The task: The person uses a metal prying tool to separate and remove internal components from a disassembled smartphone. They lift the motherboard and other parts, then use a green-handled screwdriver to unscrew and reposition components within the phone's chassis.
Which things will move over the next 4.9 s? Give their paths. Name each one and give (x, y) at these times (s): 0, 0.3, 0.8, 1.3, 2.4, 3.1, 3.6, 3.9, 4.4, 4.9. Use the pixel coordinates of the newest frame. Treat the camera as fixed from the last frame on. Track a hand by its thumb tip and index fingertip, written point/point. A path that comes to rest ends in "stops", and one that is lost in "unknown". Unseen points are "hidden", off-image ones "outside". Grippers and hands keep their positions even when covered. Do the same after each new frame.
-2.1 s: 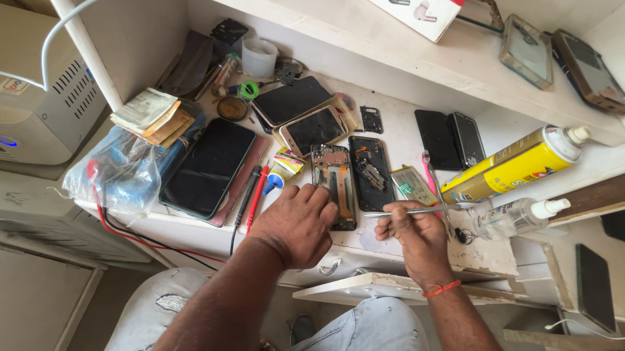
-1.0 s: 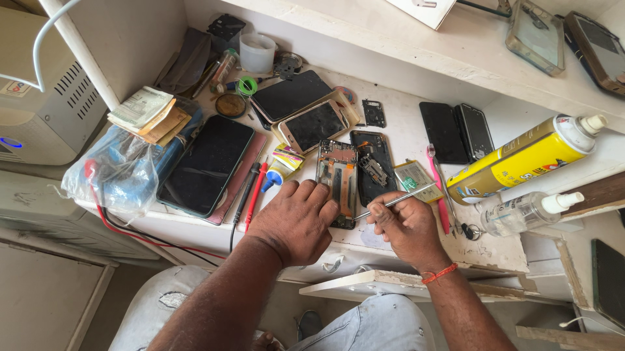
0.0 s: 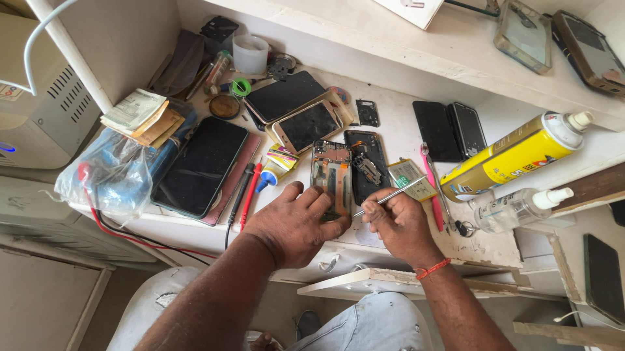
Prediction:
metal tweezers (prying tool): (391, 196) (389, 198) (400, 213) (394, 251) stops
left hand: (318, 238)/(344, 224) (317, 234)/(343, 224) (317, 236)/(344, 222) (318, 232)/(346, 217) (321, 233)/(350, 219) (322, 230)/(349, 218) (318, 232)/(345, 215) (317, 233)/(344, 215) (319, 233)/(349, 216) (317, 233)/(336, 214)
right hand: (367, 206)/(367, 208) (365, 207)/(366, 208) (375, 217)/(375, 215) (365, 238)/(373, 238) (361, 236)/(369, 236) (364, 237)/(369, 237) (362, 236)/(370, 236) stops

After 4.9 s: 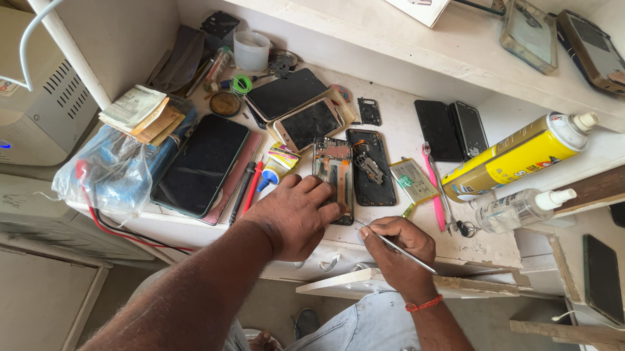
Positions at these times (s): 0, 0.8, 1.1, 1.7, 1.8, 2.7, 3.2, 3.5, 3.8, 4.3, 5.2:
metal tweezers (prying tool): (395, 247) (396, 246) (395, 247) (396, 246) (395, 246) (398, 241) (399, 195) (389, 181) (368, 196) (370, 195) (364, 190)
left hand: (317, 232)/(337, 213) (319, 232)/(341, 212) (319, 232)/(340, 213) (319, 233)/(341, 213) (319, 233)/(341, 213) (320, 235)/(348, 220) (320, 231)/(338, 210) stops
right hand: (366, 234)/(374, 233) (365, 234)/(372, 233) (365, 235)/(372, 234) (363, 232)/(371, 232) (363, 232)/(369, 232) (363, 226)/(370, 225) (376, 203)/(376, 203) (380, 204)/(373, 207) (361, 222)/(364, 219) (364, 214)/(366, 217) (360, 216)/(364, 217)

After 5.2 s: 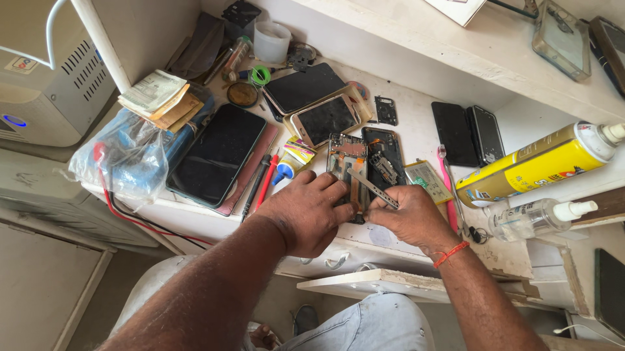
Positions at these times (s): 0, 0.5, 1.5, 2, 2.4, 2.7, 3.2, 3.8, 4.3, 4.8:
metal tweezers (prying tool): (374, 190) (398, 200) (396, 198) (396, 198) (398, 200) (399, 200) (395, 200) stops
left hand: (329, 228)/(347, 212) (331, 227)/(348, 210) (325, 226)/(326, 199) (330, 225)/(330, 197) (332, 223)/(330, 200) (331, 223)/(330, 199) (331, 222)/(330, 200) (339, 213)/(330, 197) stops
right hand: (369, 216)/(372, 217) (417, 184)/(392, 201) (371, 214)/(365, 209) (371, 212)/(369, 208) (370, 212)/(369, 208) (369, 211)/(370, 208) (368, 212)/(367, 208) (365, 211)/(365, 208) stops

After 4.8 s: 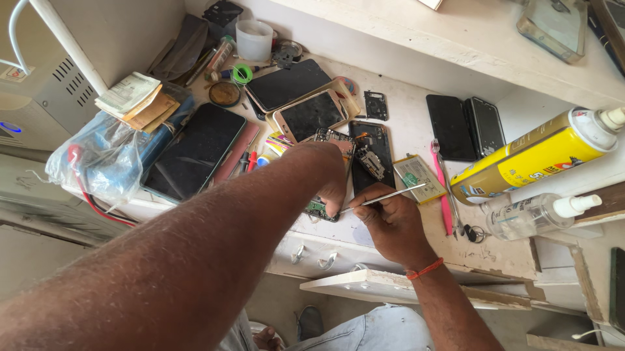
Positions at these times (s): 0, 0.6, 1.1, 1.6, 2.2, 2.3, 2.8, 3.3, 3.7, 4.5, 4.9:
metal tweezers (prying tool): (385, 197) (385, 198) (387, 195) (384, 198) (383, 199) (382, 199) (382, 198) (381, 199) (391, 194) (373, 179) (376, 178)
left hand: (326, 216)/(324, 199) (327, 218)/(315, 189) (326, 218)/(316, 189) (326, 216)/(316, 188) (326, 217)/(316, 189) (325, 216)/(315, 189) (325, 215)/(317, 189) (325, 217)/(313, 190) (329, 217)/(312, 189) (282, 211)/(290, 182) (286, 215)/(304, 189)
right hand: (355, 209)/(354, 206) (355, 210)/(355, 205) (358, 209)/(357, 204) (354, 211)/(355, 206) (354, 209)/(353, 206) (354, 209)/(352, 206) (353, 208)/(352, 206) (353, 209)/(352, 207) (361, 206)/(359, 199) (355, 207)/(364, 215) (352, 212)/(377, 220)

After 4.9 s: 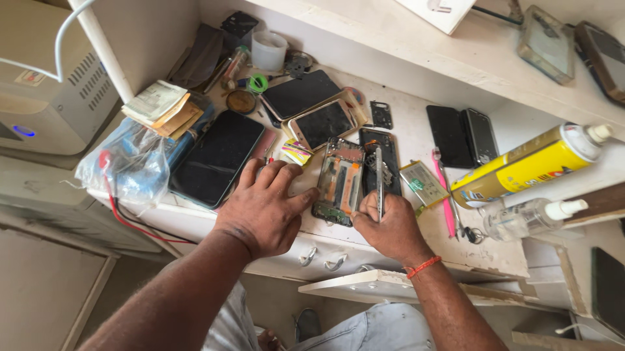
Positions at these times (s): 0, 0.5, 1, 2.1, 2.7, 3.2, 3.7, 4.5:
metal tweezers (prying tool): (379, 182) (383, 175) (390, 202) (420, 188) (403, 208) stops
black motherboard cover plate: (378, 167) (378, 167) (378, 167) (378, 167) (392, 167) (401, 168) (404, 158) (404, 158)
right hand: (357, 215)/(382, 222) (358, 221)/(381, 223) (378, 209)/(398, 234) (416, 208)/(427, 191) (406, 172)/(407, 169) (414, 171)/(417, 169) (374, 183)/(383, 176) (381, 195)/(388, 198)

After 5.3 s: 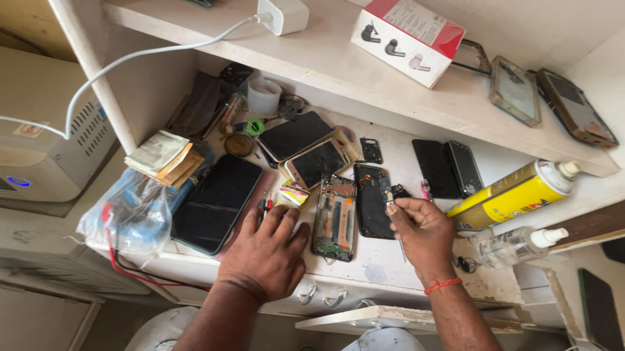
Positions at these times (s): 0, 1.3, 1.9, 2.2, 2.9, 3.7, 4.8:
small black and silver speaker module: (388, 193) (379, 210) (380, 211) (379, 211) (377, 211) (385, 216) (333, 249)
right hand: (392, 210)/(396, 206) (387, 213)/(385, 204) (386, 213)/(385, 212) (389, 206)/(387, 205) (378, 219)/(380, 208) (388, 221)/(388, 201) (350, 260)/(342, 253)

